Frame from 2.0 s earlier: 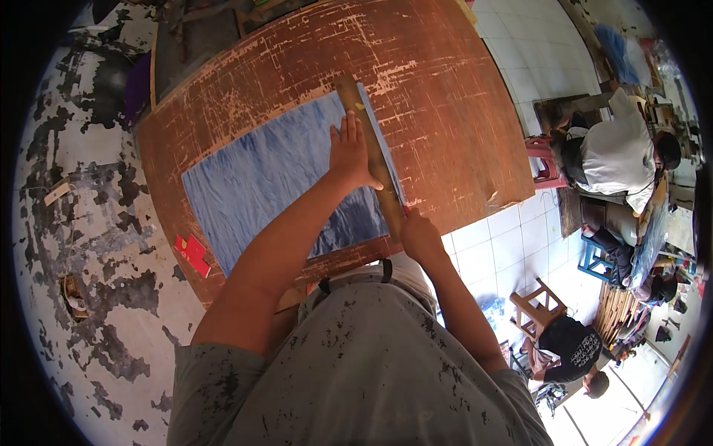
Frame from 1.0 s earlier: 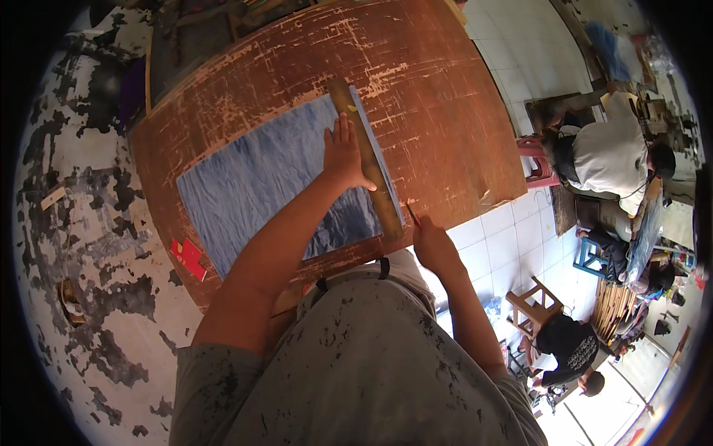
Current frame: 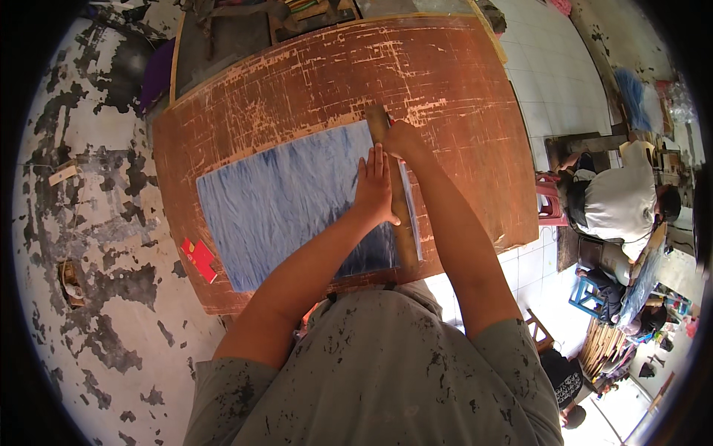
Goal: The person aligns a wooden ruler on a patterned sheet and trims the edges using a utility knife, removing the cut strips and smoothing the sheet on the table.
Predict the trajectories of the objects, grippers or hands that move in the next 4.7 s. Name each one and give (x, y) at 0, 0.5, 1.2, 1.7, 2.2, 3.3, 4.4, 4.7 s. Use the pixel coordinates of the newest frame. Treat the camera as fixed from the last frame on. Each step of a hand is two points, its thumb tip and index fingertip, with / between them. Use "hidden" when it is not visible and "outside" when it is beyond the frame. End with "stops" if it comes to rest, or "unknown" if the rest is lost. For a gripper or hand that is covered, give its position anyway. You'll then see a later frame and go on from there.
red utility knife: (391, 122) (402, 163) (419, 253) (423, 271) (405, 138) (423, 263) (394, 126) (417, 220)
right hand: (385, 138)/(394, 142) (392, 180)/(400, 165) (413, 264)/(421, 262) (426, 284)/(428, 285) (390, 154)/(401, 150) (423, 273)/(427, 275) (386, 146)/(399, 142) (408, 223)/(414, 224)

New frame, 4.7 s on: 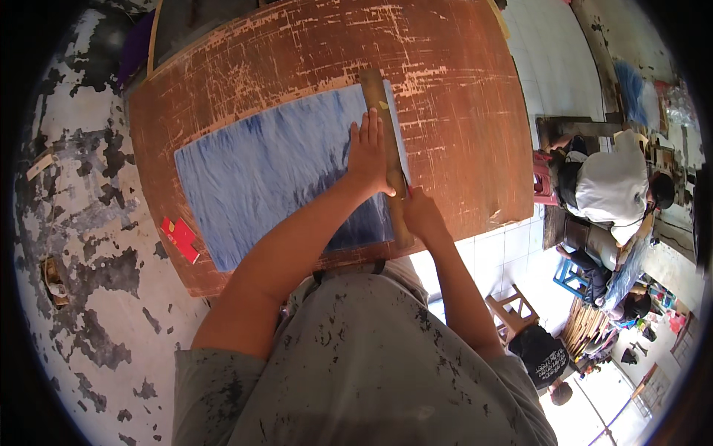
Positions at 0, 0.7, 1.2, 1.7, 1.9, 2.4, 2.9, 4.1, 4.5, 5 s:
red utility knife: (410, 191) (404, 106) (394, 97) (417, 237) (417, 236) (397, 111) (388, 105) (383, 83) (392, 120) (416, 234)
right hand: (401, 193)/(406, 194) (398, 112)/(402, 110) (387, 119)/(396, 115) (416, 241)/(419, 243) (418, 248)/(421, 251) (389, 126)/(396, 123) (384, 128)/(394, 118) (375, 100)/(388, 97) (383, 133)/(393, 129) (417, 245)/(420, 245)

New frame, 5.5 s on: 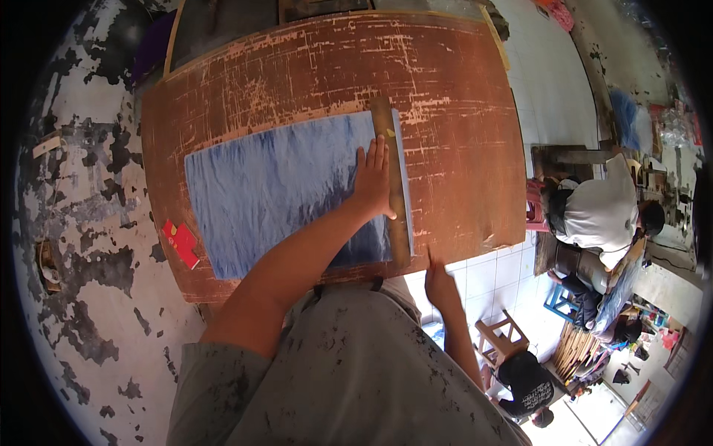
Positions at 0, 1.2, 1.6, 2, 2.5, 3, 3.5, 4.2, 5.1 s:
red utility knife: (430, 256) (412, 247) (414, 265) (419, 195) (394, 114) (407, 156) (410, 270) (424, 249) (427, 224)
wooden ruler: (393, 180) (393, 180) (393, 180) (393, 180) (393, 180) (393, 180) (393, 180) (395, 190) (389, 158)
right hand: (427, 265)/(431, 267) (410, 252)/(415, 253) (414, 274)/(417, 277) (418, 205)/(421, 204) (389, 128)/(395, 129) (395, 165)/(405, 162) (410, 277)/(412, 277) (409, 253)/(419, 252) (411, 230)/(422, 227)

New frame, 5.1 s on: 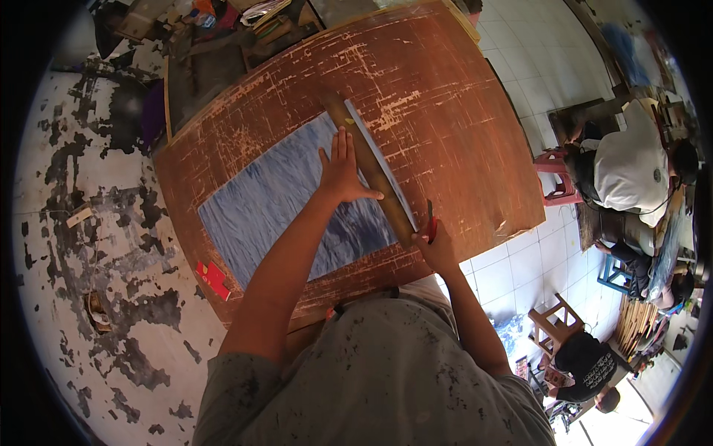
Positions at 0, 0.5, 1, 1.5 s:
red utility knife: (431, 224) (430, 226) (367, 126) (350, 103)
right hand: (415, 233)/(427, 228) (415, 239)/(424, 229) (369, 131)/(376, 132) (352, 126)/(359, 125)

